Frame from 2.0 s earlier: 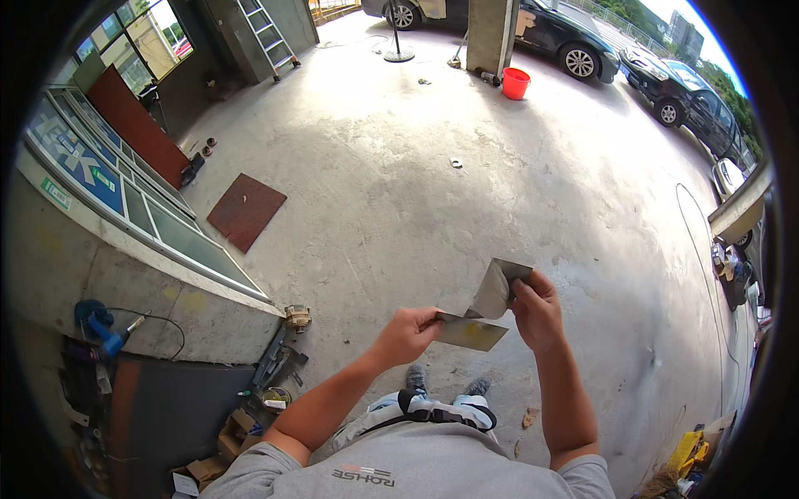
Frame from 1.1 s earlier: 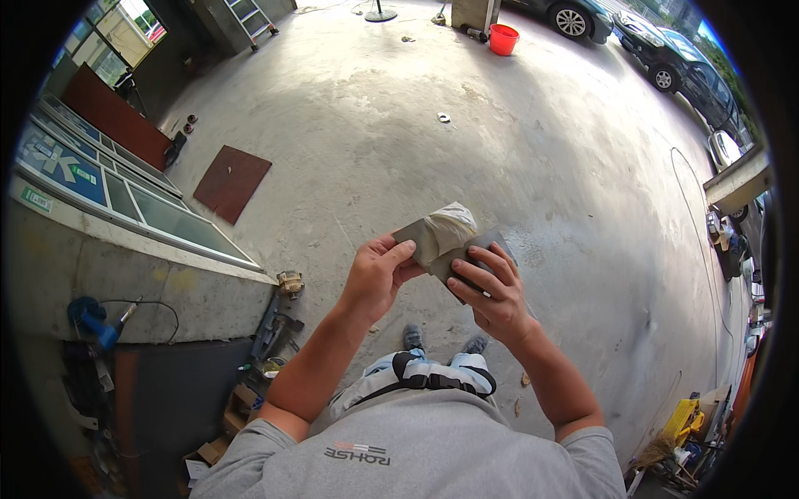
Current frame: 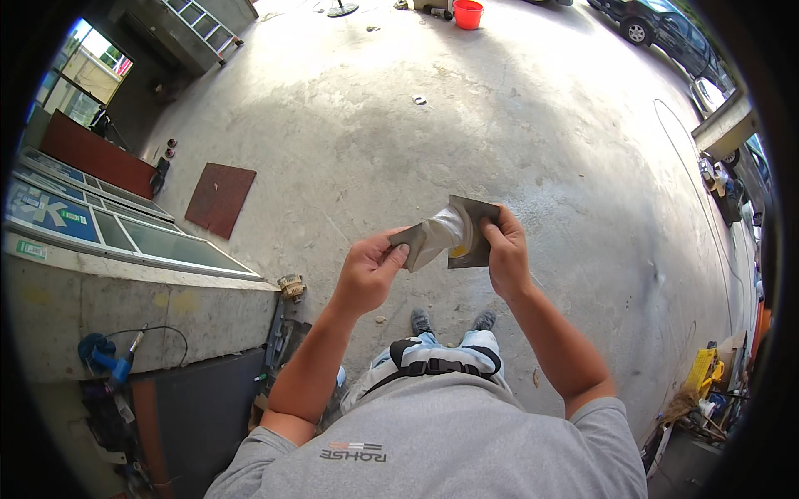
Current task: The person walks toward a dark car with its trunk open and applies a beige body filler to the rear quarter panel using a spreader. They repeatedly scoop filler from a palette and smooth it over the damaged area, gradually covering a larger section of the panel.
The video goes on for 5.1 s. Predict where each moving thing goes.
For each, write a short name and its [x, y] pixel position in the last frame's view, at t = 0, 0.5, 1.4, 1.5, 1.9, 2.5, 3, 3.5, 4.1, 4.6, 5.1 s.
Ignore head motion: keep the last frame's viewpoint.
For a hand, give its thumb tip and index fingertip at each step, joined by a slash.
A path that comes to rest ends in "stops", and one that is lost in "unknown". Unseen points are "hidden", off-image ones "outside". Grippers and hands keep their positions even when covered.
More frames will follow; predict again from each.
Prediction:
long metal putty palette: [426, 240] [428, 266] [392, 207] [388, 205] [408, 143] [442, 76] [394, 51] [345, 32] outside outside outside
dark metal spreader: [472, 231] [473, 220] [439, 221] [433, 223] [441, 160] [472, 75] [411, 33] [357, 20] outside outside outside
left hand: [404, 248]/[415, 230] [433, 268]/[441, 248] [368, 218]/[381, 210] [366, 215]/[379, 206] [385, 153]/[395, 148] [430, 79]/[434, 76] [397, 53]/[397, 47] [329, 37]/[333, 36] [316, 2]/[320, 1] outside outside
right hand: [483, 219]/[473, 211] [493, 205]/[483, 191] [445, 253]/[425, 245] [442, 251]/[422, 243] [449, 186]/[432, 175] [477, 68]/[469, 65] [419, 25]/[411, 23] [367, 18]/[357, 18] outside outside outside

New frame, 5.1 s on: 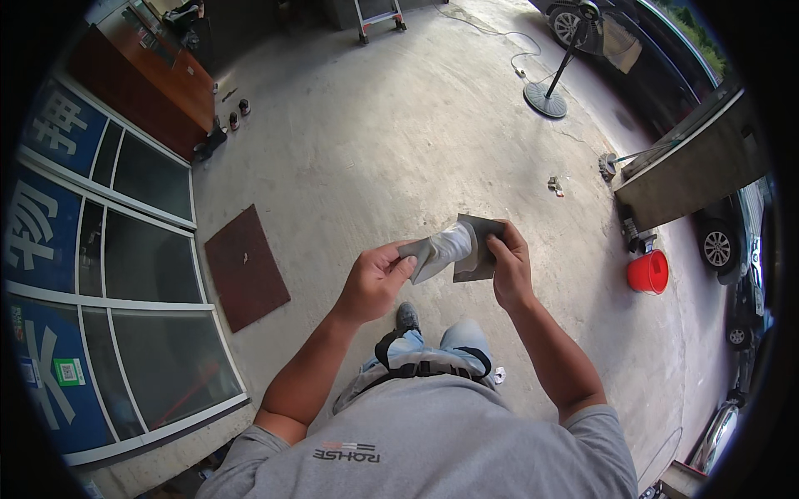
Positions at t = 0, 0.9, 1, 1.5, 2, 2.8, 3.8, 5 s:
long metal putty palette: [432, 253] [448, 64] [445, 55] outside outside outside outside outside
dark metal spreader: [477, 247] [460, 46] [461, 42] outside outside outside outside outside
left hand: [413, 259]/[426, 245] [432, 60]/[435, 61] [426, 52]/[430, 53] outside outside outside outside outside
right hand: [491, 236]/[483, 226] [473, 48]/[462, 44] [472, 43]/[462, 40] outside outside outside outside outside

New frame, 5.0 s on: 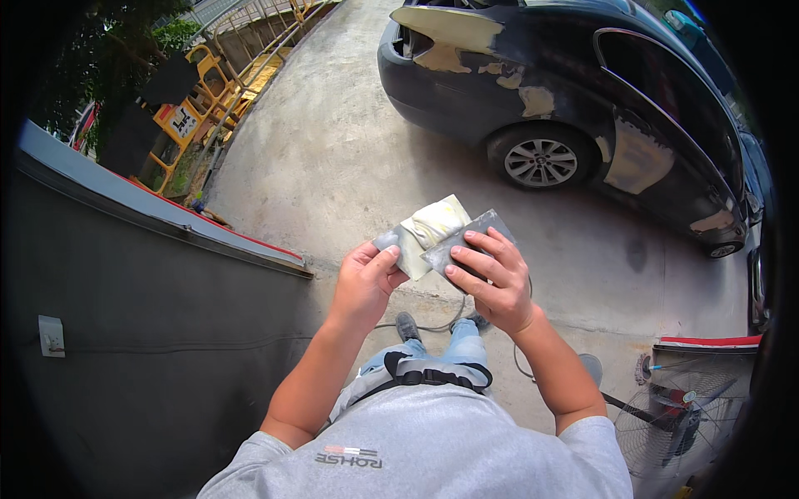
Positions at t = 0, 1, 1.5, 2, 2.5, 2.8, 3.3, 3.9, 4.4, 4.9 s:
long metal putty palette: [423, 233] [381, 206] [403, 215] [409, 249] [386, 214] [384, 211] [383, 213] [404, 243] [430, 277] [416, 257]
dark metal spreader: [468, 246] [450, 193] [428, 222] [423, 216] [443, 218] [420, 233] [438, 246] [446, 244] [458, 215] [482, 256]
left hand: [392, 246]/[404, 237] [351, 217]/[361, 205] [396, 235]/[403, 211] [381, 245]/[389, 239] [357, 227]/[368, 219] [357, 224]/[368, 215] [355, 228]/[365, 220] [389, 254]/[399, 237] [406, 278]/[415, 268] [383, 255]/[393, 249]
right hand: [464, 285]/[451, 277] [462, 176]/[449, 170] [442, 201]/[431, 193] [441, 220]/[423, 211] [449, 246]/[431, 237] [421, 263]/[402, 255] [448, 247]/[437, 235] [460, 228]/[447, 223] [479, 207]/[467, 192] [488, 251]/[475, 241]

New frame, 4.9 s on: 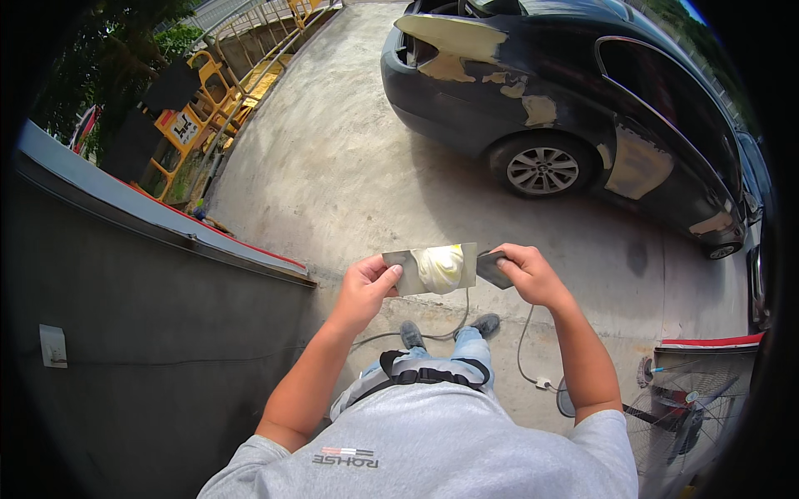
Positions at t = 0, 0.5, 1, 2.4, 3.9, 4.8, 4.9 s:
long metal putty palette: [431, 269] [413, 239] [408, 229] [436, 277] [404, 174] [405, 130] [394, 124]
dark metal spreader: [494, 268] [450, 265] [439, 272] [464, 258] [453, 161] [407, 100] [401, 99]
left hand: [399, 268]/[408, 262] [387, 248]/[399, 239] [379, 247]/[388, 237] [405, 271]/[414, 266] [383, 183]/[390, 176] [385, 135]/[389, 132] [371, 131]/[375, 127]
right hand: [500, 263]/[487, 253] [454, 289]/[435, 281] [461, 282]/[448, 272] [483, 268]/[464, 258] [458, 149]/[448, 147] [425, 96]/[410, 98] [419, 95]/[402, 97]

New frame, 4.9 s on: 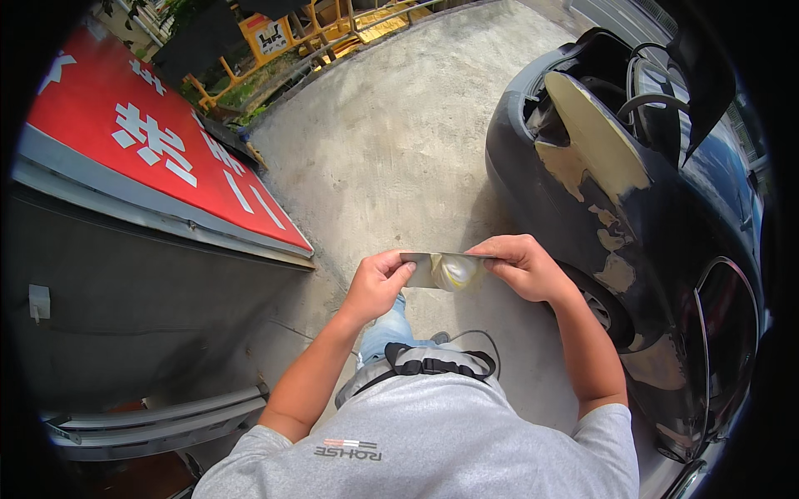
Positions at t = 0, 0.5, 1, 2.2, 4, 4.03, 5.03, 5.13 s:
long metal putty palette: [443, 272] [355, 125] [336, 79] [447, 30] [441, 70] [441, 69] [429, 71] [428, 74]
dark metal spreader: [472, 256] [384, 124] [354, 85] [478, 33] [424, 80] [422, 78] [425, 93] [425, 92]
left hand: [412, 265]/[422, 258] [330, 137]/[344, 131] [318, 86]/[329, 83] [446, 33]/[458, 29] [427, 58]/[433, 61] [428, 57]/[434, 60] [419, 64]/[435, 72] [417, 70]/[436, 77]
right hand: [495, 265]/[475, 254] [395, 153]/[372, 141] [365, 101]/[349, 94] [491, 33]/[494, 29] [400, 86]/[408, 71] [398, 84]/[404, 69] [438, 98]/[447, 93] [436, 97]/[448, 93]

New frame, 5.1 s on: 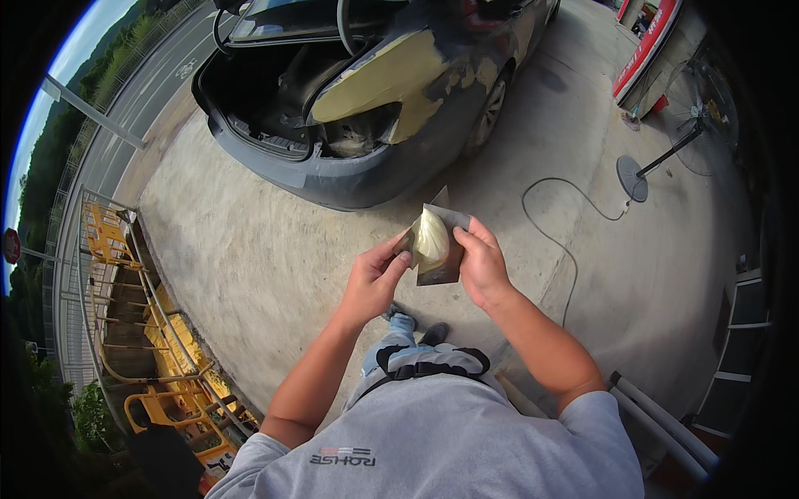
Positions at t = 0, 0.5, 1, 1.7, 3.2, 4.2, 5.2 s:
long metal putty palette: [412, 242] [430, 270] [424, 267] [437, 274] [400, 239] [419, 261] [387, 216]
dark metal spreader: [442, 245] [445, 225] [480, 239] [487, 276] [454, 221] [446, 243] [428, 238]
left hand: [408, 257]/[411, 232] [397, 269]/[400, 265] [394, 260]/[403, 264] [397, 258]/[408, 255] [376, 254]/[383, 236] [383, 258]/[390, 253] [357, 235]/[367, 225]
right hand: [457, 227]/[442, 214] [461, 214]/[443, 205] [480, 223]/[471, 227] [481, 249]/[472, 251] [467, 207]/[454, 199] [468, 241]/[454, 235] [453, 241]/[439, 232]

